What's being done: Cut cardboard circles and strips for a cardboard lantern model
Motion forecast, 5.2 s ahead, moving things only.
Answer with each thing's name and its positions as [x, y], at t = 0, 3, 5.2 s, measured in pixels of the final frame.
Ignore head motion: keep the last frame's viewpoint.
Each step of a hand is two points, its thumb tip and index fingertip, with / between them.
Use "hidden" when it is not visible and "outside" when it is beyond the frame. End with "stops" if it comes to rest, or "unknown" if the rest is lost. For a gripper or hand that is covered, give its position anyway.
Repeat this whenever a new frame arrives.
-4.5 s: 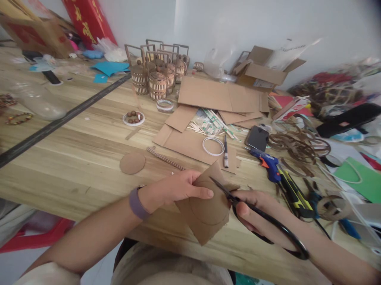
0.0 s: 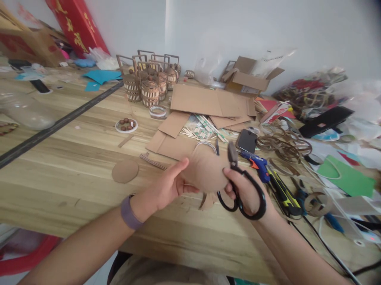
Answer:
black-handled scissors: [239, 184] [206, 203] [209, 201]
cardboard piece with a traced circle: [205, 169] [185, 170] [185, 170]
thin curved cardboard scrap: [206, 199] [247, 191] [247, 191]
right hand: [218, 167]/[228, 181] [218, 184]/[190, 200] [219, 186]/[194, 198]

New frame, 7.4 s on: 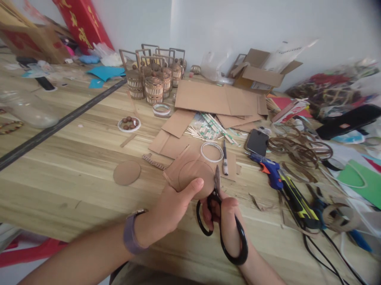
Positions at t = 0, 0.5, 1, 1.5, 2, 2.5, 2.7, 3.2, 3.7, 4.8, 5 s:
left hand: [205, 179]/[202, 166] [202, 175]/[202, 165] [202, 177]/[203, 173] [203, 177]/[203, 167] [199, 172]/[200, 165] [202, 175]/[203, 170] [201, 175]/[205, 169] [204, 176]/[205, 178] [203, 175]/[205, 176] stops

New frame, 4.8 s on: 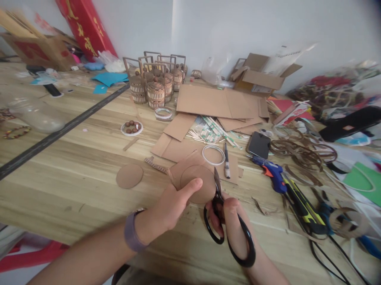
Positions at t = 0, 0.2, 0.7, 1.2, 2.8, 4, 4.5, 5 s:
left hand: [203, 176]/[206, 175] [203, 176]/[206, 177] [207, 178]/[207, 176] [207, 182]/[212, 182] unknown
right hand: [235, 200]/[208, 211] [234, 198]/[208, 211] [238, 193]/[213, 210] [236, 194]/[212, 210] [237, 195]/[213, 211] [231, 199]/[205, 181] [226, 199]/[205, 185] [230, 199]/[207, 181]

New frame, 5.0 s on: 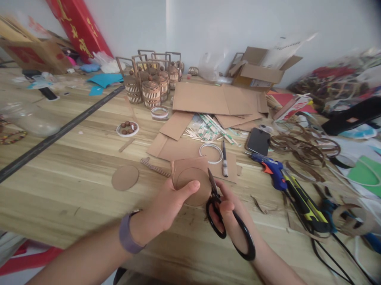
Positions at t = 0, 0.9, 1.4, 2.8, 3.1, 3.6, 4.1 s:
left hand: [205, 180]/[205, 169] [201, 179]/[203, 173] [202, 182]/[202, 173] [201, 176]/[199, 171] [201, 179]/[197, 172] [204, 180]/[201, 175] [202, 180]/[197, 173]
right hand: [225, 199]/[203, 181] [220, 201]/[201, 196] [225, 203]/[200, 188] [215, 205]/[199, 194] [222, 210]/[201, 197] [222, 206]/[202, 203] [222, 206]/[205, 208]

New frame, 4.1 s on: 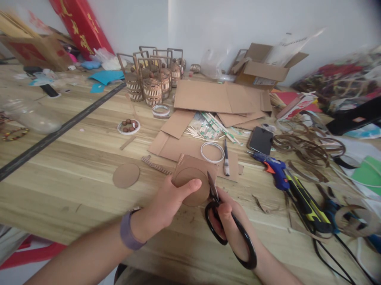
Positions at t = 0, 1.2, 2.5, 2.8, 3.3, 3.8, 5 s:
black-handled scissors: [221, 216] [221, 213] [222, 213] [222, 213] [222, 215] [221, 213] [242, 198]
cardboard piece with a traced circle: [194, 180] [194, 180] [195, 181] [195, 181] [194, 181] [194, 182] [186, 170]
left hand: [203, 179]/[198, 172] [203, 175]/[196, 171] [201, 177]/[195, 172] [202, 177]/[196, 170] [202, 177]/[195, 173] [203, 178]/[196, 174] [193, 170]/[193, 164]
right hand: [223, 205]/[205, 207] [220, 206]/[203, 187] [219, 205]/[202, 186] [219, 204]/[205, 198] [217, 205]/[204, 207] [219, 205]/[204, 201] [238, 188]/[219, 178]

